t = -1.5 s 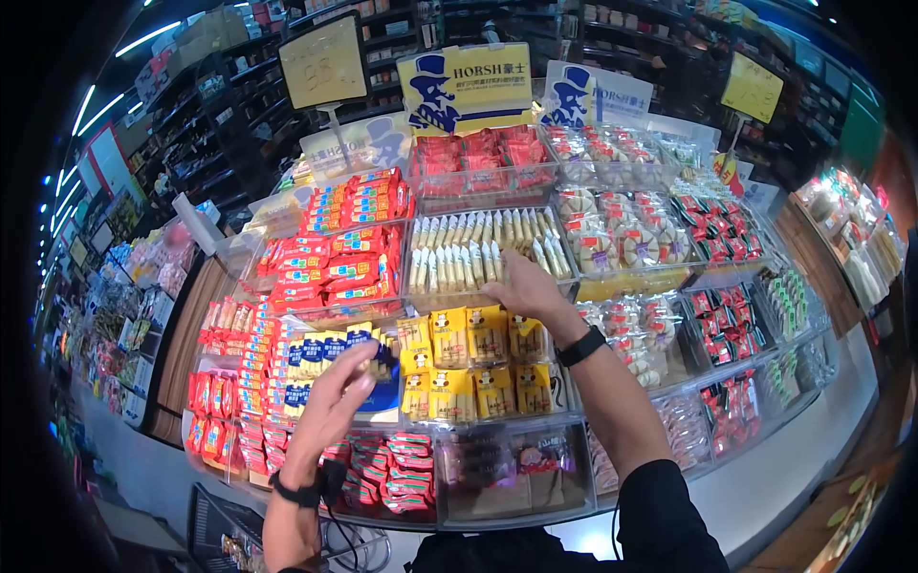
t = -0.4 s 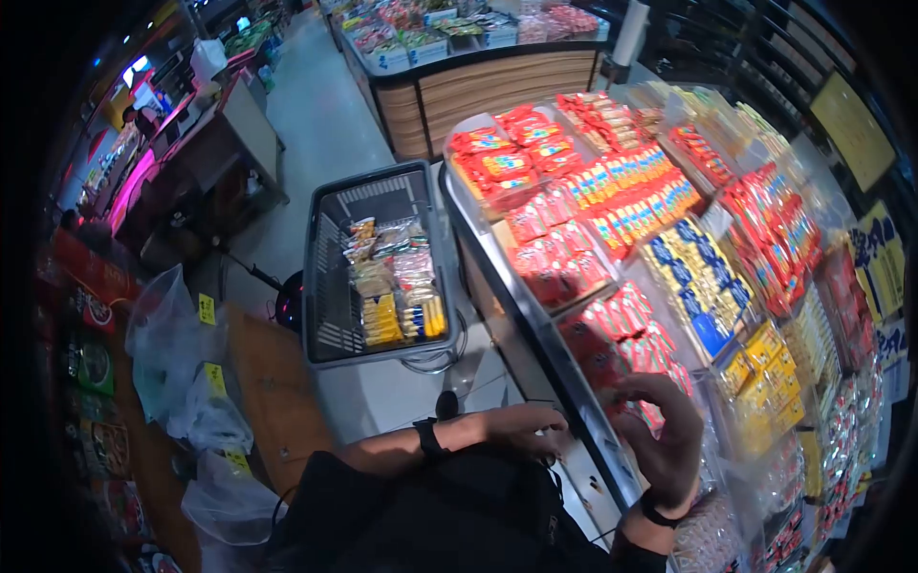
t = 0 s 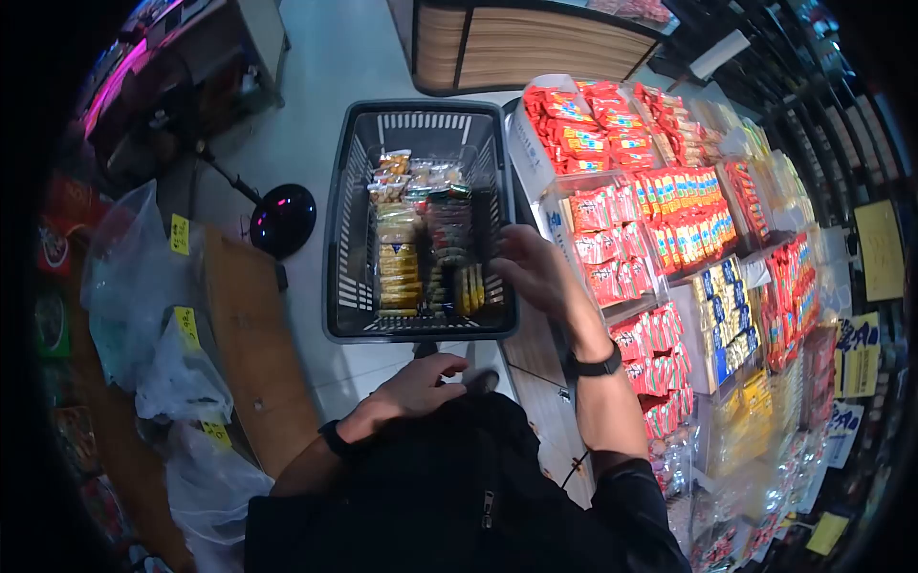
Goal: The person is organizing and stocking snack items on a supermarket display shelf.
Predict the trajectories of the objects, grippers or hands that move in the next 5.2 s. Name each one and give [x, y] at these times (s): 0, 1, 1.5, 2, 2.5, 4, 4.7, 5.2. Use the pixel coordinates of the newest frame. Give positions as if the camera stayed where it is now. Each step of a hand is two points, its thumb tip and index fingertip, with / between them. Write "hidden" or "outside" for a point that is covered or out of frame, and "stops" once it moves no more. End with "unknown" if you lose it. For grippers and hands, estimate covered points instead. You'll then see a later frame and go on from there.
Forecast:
bunch of yellow snack stick packs: [469, 289] [456, 298] [372, 275] [302, 345] [294, 373] stops
left hand: [461, 391]/[464, 366] [368, 387]/[366, 365] [351, 325]/[326, 278] [299, 361]/[304, 321] [284, 391]/[292, 349] [293, 396]/[289, 361] stops
right hand: [495, 264]/[506, 236] [448, 290]/[449, 277] [379, 277]/[367, 240] [383, 280]/[381, 251] [395, 309]/[387, 260] [391, 304]/[379, 265] stops

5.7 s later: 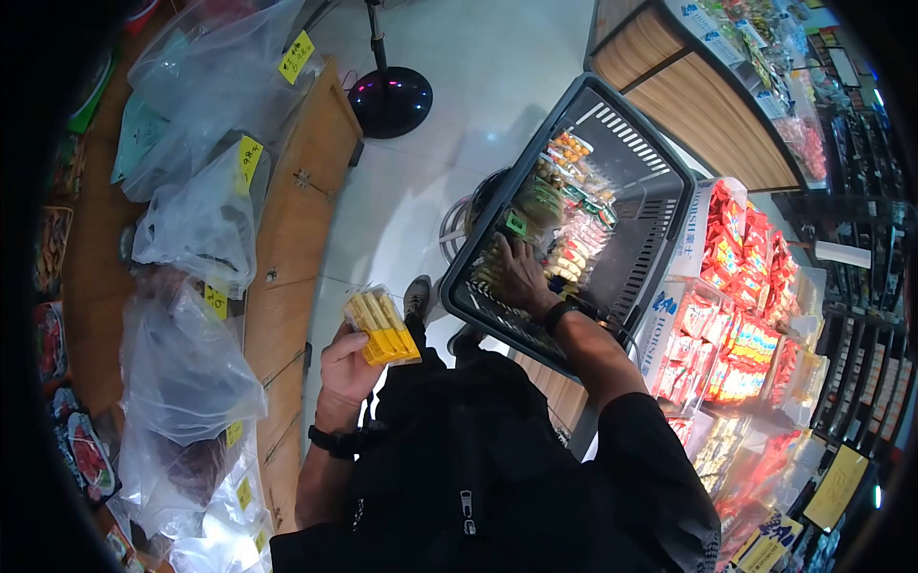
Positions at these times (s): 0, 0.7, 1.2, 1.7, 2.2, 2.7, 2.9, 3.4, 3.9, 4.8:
bunch of yellow snack stick packs: [380, 327] [383, 332] [389, 327] [444, 300] [534, 298] [535, 299] [526, 298] [532, 302] [548, 321] [642, 466]
bunch of yellow snack stick packs: [492, 269] [494, 269] [504, 269] [529, 265] [596, 274] [623, 314] [614, 318] [630, 338] [635, 374] [675, 515]
blue-label snack stick pack: hidden hidden hidden hidden hidden [646, 307] [642, 308] [664, 340] [663, 386] [688, 520]
left hand: [363, 339]/[369, 295] [365, 345]/[372, 301] [368, 343]/[379, 296] [423, 318]/[444, 267] [514, 327]/[541, 244] [501, 300]/[551, 269] [487, 280]/[553, 271] [493, 272]/[562, 271] [517, 295]/[584, 305] [641, 460]/[662, 460]
right hand: [497, 286]/[502, 235] [493, 282]/[504, 234] [503, 284]/[514, 230] [534, 277]/[544, 222] [564, 300]/[618, 234] [613, 340]/[646, 281] [624, 339]/[638, 288] [635, 383]/[662, 320] [627, 413]/[657, 377] [667, 541]/[684, 516]

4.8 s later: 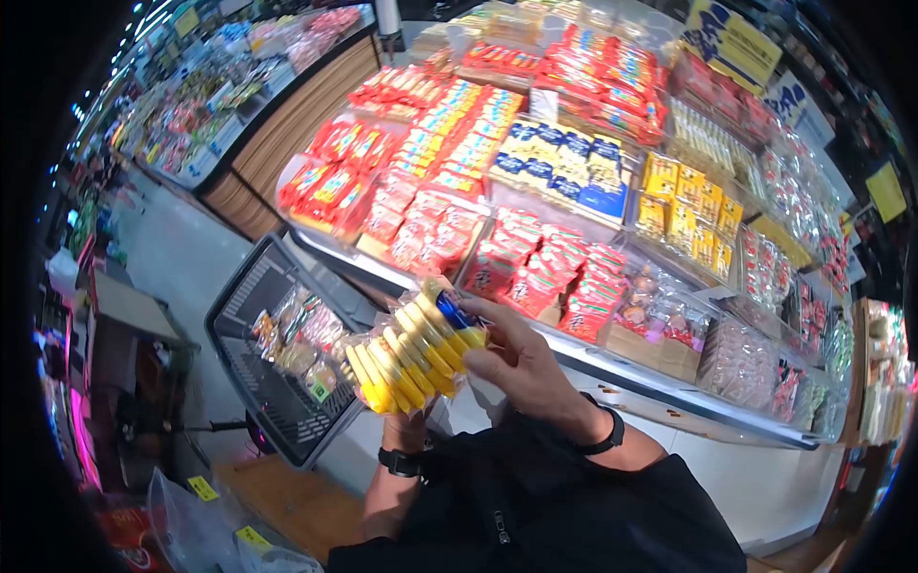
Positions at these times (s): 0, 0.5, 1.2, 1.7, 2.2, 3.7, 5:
bunch of yellow snack stick packs: [384, 372] [441, 316] [427, 249] [442, 253] [454, 253] [432, 255] [439, 258]
bunch of yellow snack stick packs: [427, 344] [499, 285] [479, 228] [493, 250] [499, 251] [475, 251] [505, 242]
blue-label snack stick pack: [453, 312] [535, 261] [514, 202] [553, 194] [593, 209] [572, 179] [570, 186]
left hand: [360, 383]/[401, 335] [447, 323]/[478, 288] [470, 295]/[468, 260] [478, 303]/[475, 274] [485, 305]/[484, 281] [467, 291]/[466, 258] [421, 257]/[436, 229]
right hand: [466, 359]/[463, 310] [528, 323]/[561, 261] [488, 236]/[524, 207] [556, 215]/[553, 208] [589, 232]/[597, 218] [555, 192]/[586, 182] [517, 246]/[533, 235]

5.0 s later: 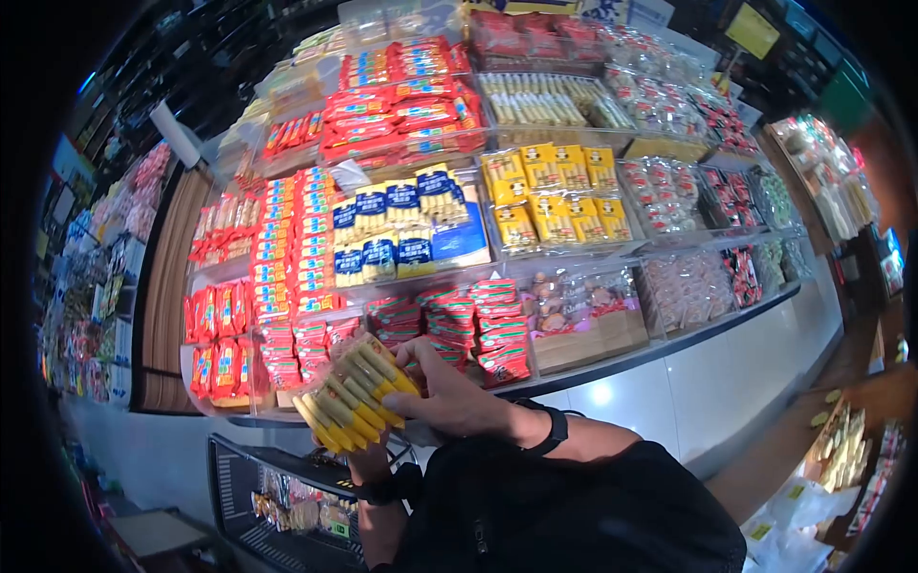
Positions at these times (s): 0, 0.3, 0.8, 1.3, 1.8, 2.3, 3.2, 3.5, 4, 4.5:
bunch of yellow snack stick packs: [341, 407] [362, 388] [382, 377] [394, 364] [434, 342] [444, 344] [428, 348] [434, 344] [438, 349] [445, 356]
bunch of yellow snack stick packs: [382, 374] [407, 355] [435, 340] [444, 326] [556, 268] [628, 206] [616, 206] [621, 214] stops
left hand: [326, 421]/[322, 379] [340, 397]/[350, 352] [357, 385]/[379, 336] [356, 388]/[378, 337] [391, 359]/[427, 311] [398, 363]/[427, 316] [384, 370]/[416, 320] [386, 365]/[418, 319] [419, 372]/[440, 316] [412, 374]/[440, 322]
right hand: [387, 402]/[398, 369] [404, 396]/[422, 349] [429, 385]/[445, 342] [437, 362]/[460, 320] [542, 299]/[556, 276] [619, 222]/[645, 209] [603, 222]/[633, 206] [612, 220]/[637, 205] [473, 352]/[478, 339] [475, 376]/[463, 350]

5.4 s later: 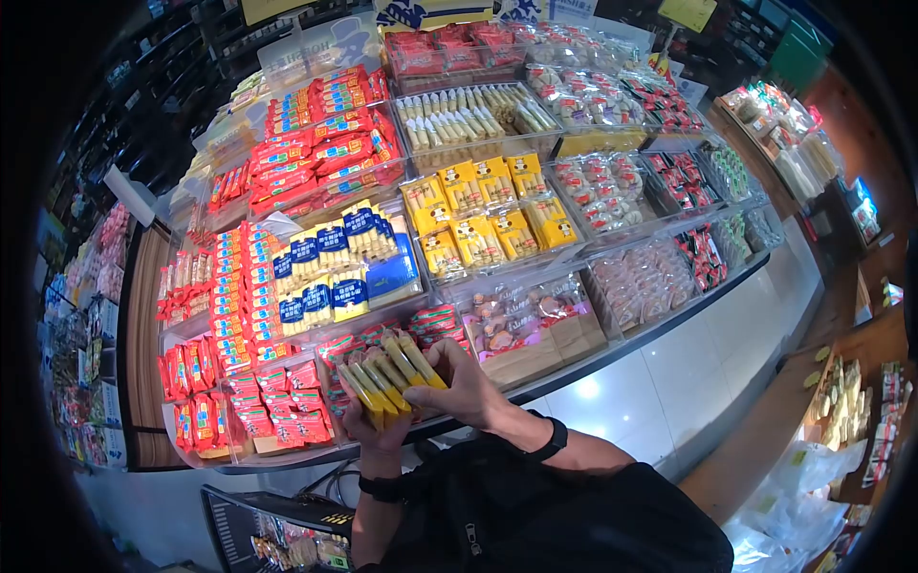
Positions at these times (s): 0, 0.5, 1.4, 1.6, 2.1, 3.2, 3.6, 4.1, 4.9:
bunch of yellow snack stick packs: [379, 384] [377, 382] [404, 412] [405, 413] [395, 408] [412, 403] [420, 404] [420, 408] [412, 418]
single yellow snack stick pack: [417, 362] [432, 341] [437, 383] [436, 382] [434, 365] [455, 337] [461, 335] [538, 248] [514, 222]
left hand: [351, 404]/[361, 360] [345, 396]/[362, 353] [376, 424]/[393, 367] [380, 428]/[404, 369] [368, 425]/[374, 366] [392, 423]/[409, 358] [400, 423]/[420, 364] [402, 427]/[421, 365] [392, 436]/[410, 381]
right hand: [408, 393]/[428, 367] [436, 373]/[458, 340] [455, 396]/[442, 367] [451, 397]/[436, 369] [438, 389]/[440, 330] [460, 351]/[451, 339] [464, 344]/[458, 329] [542, 257]/[551, 237] [524, 223]/[526, 209]

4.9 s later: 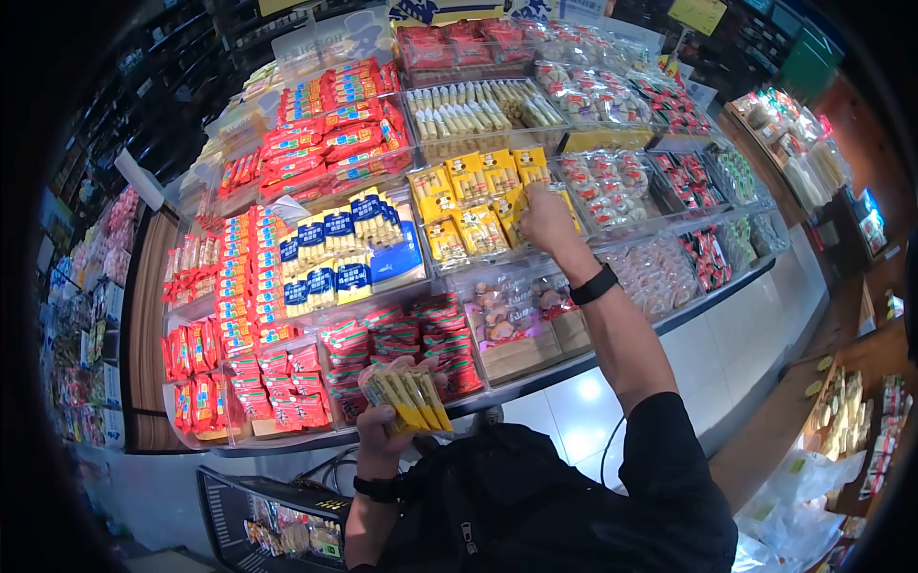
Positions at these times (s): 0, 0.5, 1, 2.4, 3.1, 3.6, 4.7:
bunch of yellow snack stick packs: [409, 400] [409, 395] [409, 390] [433, 363] [453, 431] [458, 422] [436, 235]
right hand: [528, 213]/[530, 200] [526, 218]/[526, 203] [516, 223]/[519, 203] [456, 363]/[430, 309] [457, 434]/[439, 377] [455, 417]/[444, 382] [555, 296]/[562, 275]

